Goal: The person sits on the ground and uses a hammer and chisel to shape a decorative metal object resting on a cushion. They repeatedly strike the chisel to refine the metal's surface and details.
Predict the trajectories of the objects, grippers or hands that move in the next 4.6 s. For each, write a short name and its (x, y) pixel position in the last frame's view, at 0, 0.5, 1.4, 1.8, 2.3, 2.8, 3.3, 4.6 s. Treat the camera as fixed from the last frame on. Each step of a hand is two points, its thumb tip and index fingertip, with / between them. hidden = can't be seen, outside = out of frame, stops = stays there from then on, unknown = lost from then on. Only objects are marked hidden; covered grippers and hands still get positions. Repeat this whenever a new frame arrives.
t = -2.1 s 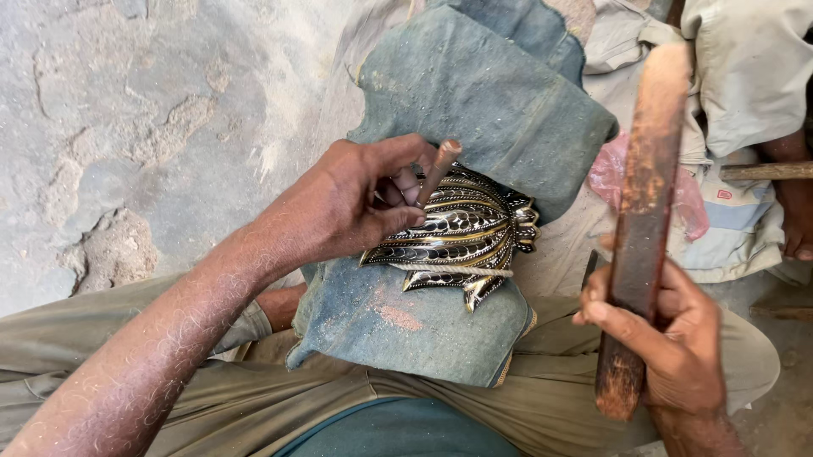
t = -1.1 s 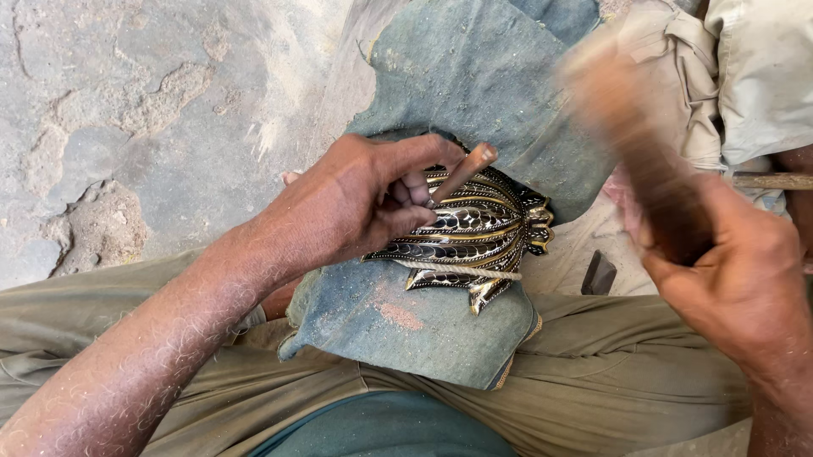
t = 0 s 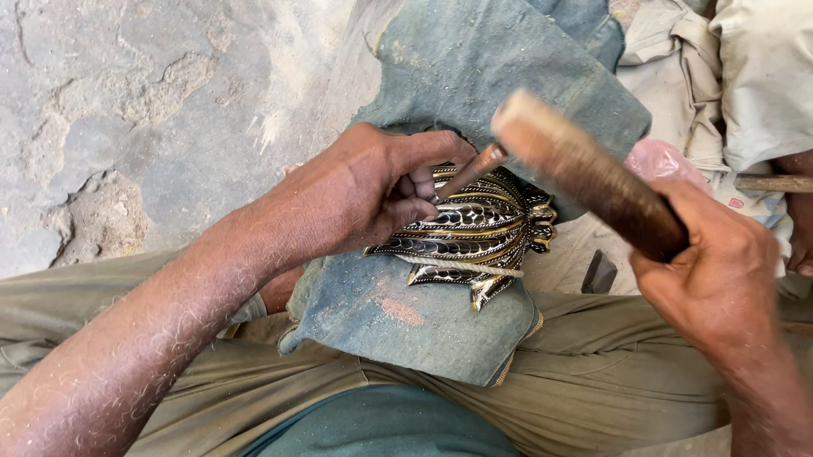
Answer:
wooden mallet stick: (594, 180) (724, 156) (596, 172) (657, 151) (625, 175) (691, 202) (665, 195) (716, 214)
left hand: (429, 214)/(474, 163) (428, 213)/(476, 146) (427, 209)/(470, 146) (429, 213)/(476, 146) (429, 209)/(492, 154) (422, 221)/(484, 165) (421, 214)/(472, 157) (428, 219)/(490, 169)
right hand: (627, 237)/(641, 204) (629, 235)/(654, 198) (634, 232)/(636, 197) (629, 241)/(636, 201) (623, 255)/(640, 216) (593, 288)/(623, 256) (593, 281)/(624, 261) (613, 293)/(645, 272)

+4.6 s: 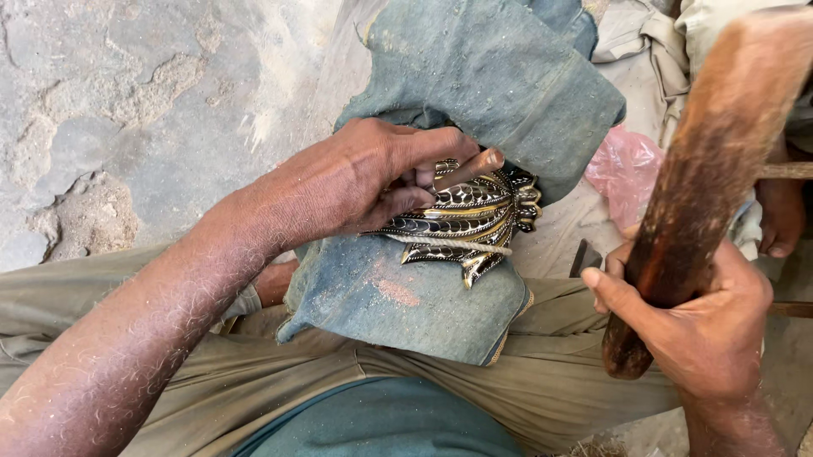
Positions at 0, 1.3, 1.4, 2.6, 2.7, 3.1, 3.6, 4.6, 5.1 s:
wooden mallet stick: (696, 197) (715, 282) (719, 213) (603, 245) (724, 224) (729, 220) (593, 237) (660, 220) (587, 236)
small metal chisel: (466, 170) (458, 187) (467, 196) (463, 213) (461, 212) (460, 214) (467, 214) (462, 211) (456, 210)
left hand: (425, 207)/(485, 156) (434, 221)/(465, 173) (436, 223)/(471, 174) (435, 232)/(467, 194) (433, 232)/(468, 190) (432, 235)/(471, 192) (433, 233)/(472, 194) (435, 234)/(466, 196) (429, 231)/(460, 193)
right hand: (603, 277)/(632, 255) (597, 315)/(642, 256) (591, 300)/(622, 269) (646, 295)/(667, 256) (649, 297)/(677, 254) (650, 284)/(672, 255) (642, 277)/(665, 249) (639, 285)/(657, 248) (641, 280)/(663, 241)

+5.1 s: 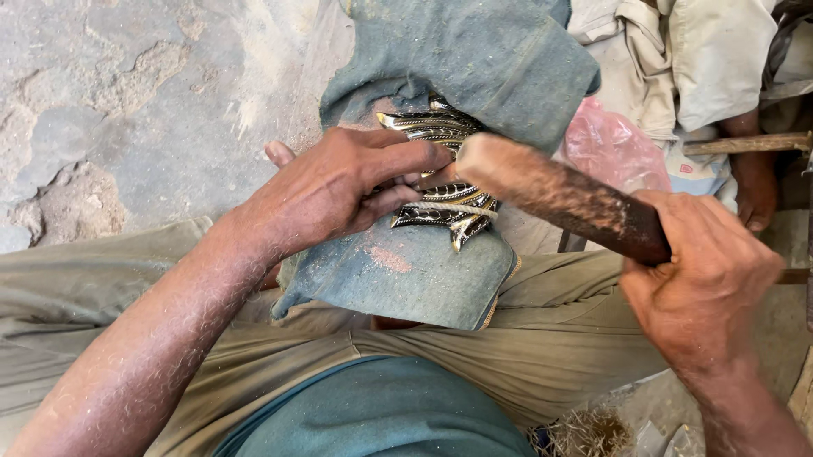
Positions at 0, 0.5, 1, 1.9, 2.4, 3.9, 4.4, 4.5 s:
wooden mallet stick: (569, 199) (636, 170) (559, 196) (637, 163) (571, 178) (666, 130) (559, 178) (653, 139)
right hand: (623, 238)/(642, 196) (623, 231)/(635, 195) (620, 227)/(635, 186) (621, 227)/(631, 189) (606, 226)/(621, 183) (604, 223)/(618, 193) (601, 223)/(619, 179) (603, 217)/(614, 184)

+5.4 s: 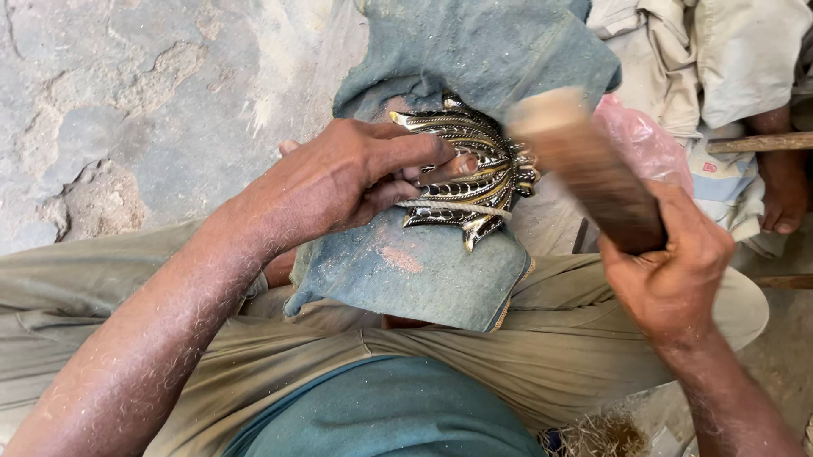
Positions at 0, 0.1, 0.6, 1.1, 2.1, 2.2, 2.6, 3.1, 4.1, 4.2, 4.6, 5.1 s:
wooden mallet stick: (594, 175) (599, 177) (713, 204) (654, 214) (687, 210) (575, 228) (697, 210) (715, 198) (528, 183) (525, 179) (519, 175) (517, 177)
small metal chisel: (448, 169) (451, 170) (466, 173) (470, 173) (466, 182) (465, 181) (435, 146) (309, 133) (324, 152) (319, 152) (329, 183) (308, 206)
black and gold metal ornament: (455, 171) (455, 171) (455, 171) (455, 171) (455, 171) (455, 171) (455, 171) (455, 171) (471, 175) stops
thin beige rope: (453, 204) (453, 204) (453, 204) (453, 204) (453, 204) (453, 204) (453, 204) (453, 204) (438, 203) (433, 203) (441, 205) (450, 208)
left hand: (418, 193)/(446, 161) (421, 196)/(449, 160) (438, 201)/(473, 155) (427, 195)/(470, 152) (423, 199)/(470, 163) (428, 200)/(478, 162) (424, 200)/(445, 149) (335, 172)/(329, 147) (323, 181)/(344, 169) (313, 180)/(336, 165) (324, 198)/(337, 176) (315, 207)/(311, 200)
right hand: (608, 218)/(630, 179) (615, 226)/(625, 197) (606, 224)/(642, 218) (585, 303)/(616, 267) (582, 296)/(613, 264) (577, 292)/(609, 258) (595, 274)/(622, 249) (668, 208)/(693, 199) (507, 238)/(524, 191) (502, 234)/(525, 191) (496, 228)/(527, 183) (498, 232)/(528, 185)

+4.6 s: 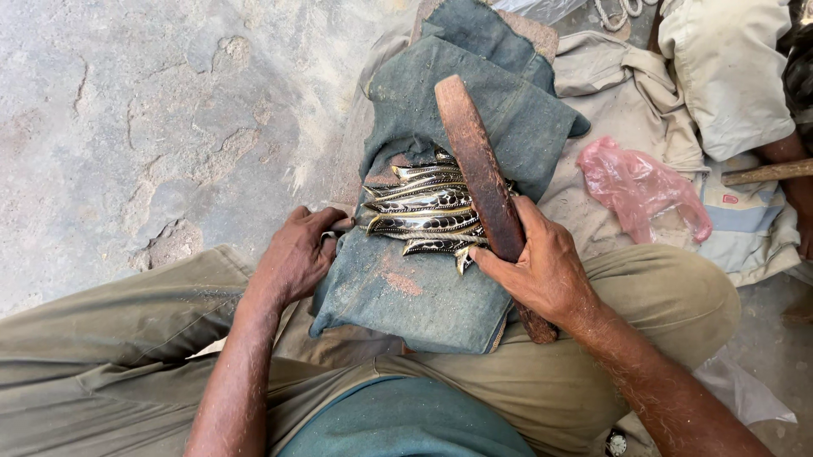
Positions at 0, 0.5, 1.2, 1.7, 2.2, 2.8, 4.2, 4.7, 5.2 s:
wooden mallet stick: (492, 206) (492, 208) (488, 216) (479, 222) (492, 214) (627, 241) (577, 249) (632, 241) (627, 247)
small metal chisel: (335, 223) (316, 243) (383, 194) (362, 177) (391, 190) (432, 205) (444, 222) stops
thin beige rope: (423, 235) (427, 236) (444, 216) (434, 210) stops
left hand: (331, 236)/(343, 217) (322, 244)/(319, 238) (369, 203)/(389, 181) (368, 211)/(371, 188) (387, 226)/(399, 181) (413, 239)/(435, 194) (419, 250)/(453, 202) (420, 253)/(456, 205) (414, 256)/(450, 206)
right hand: (476, 253)/(500, 213) (479, 257)/(503, 214) (474, 264)/(497, 224) (467, 275)/(487, 237) (475, 270)/(489, 227) (580, 282)/(606, 214) (562, 316)/(582, 289) (567, 314)/(589, 281) (571, 330)/(584, 295)

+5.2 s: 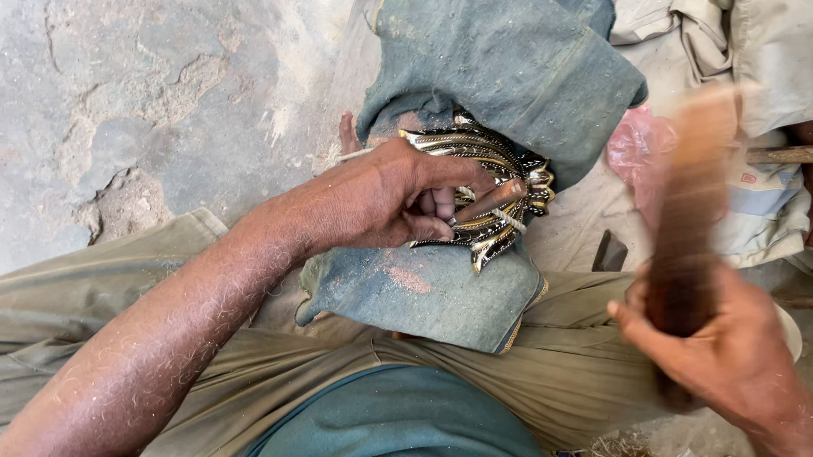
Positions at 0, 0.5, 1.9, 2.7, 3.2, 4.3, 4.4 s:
wooden mallet stick: (686, 241) (682, 238) (738, 243) (672, 223) (640, 232) (647, 234) (736, 204)
small metal chisel: (489, 203) (492, 199) (496, 193) (491, 186) stops
left hand: (443, 241)/(491, 186) (445, 239)/(493, 183) (443, 233)/(483, 199) (445, 227)/(489, 172) (443, 224)/(485, 179) (440, 219)/(479, 178) (440, 222)/(477, 179)
right hand: (606, 327)/(625, 290) (602, 308)/(628, 278) (631, 295)/(645, 279) (626, 287)/(649, 261) (614, 290)/(632, 270) (621, 291)/(639, 263) (627, 287)/(642, 272)

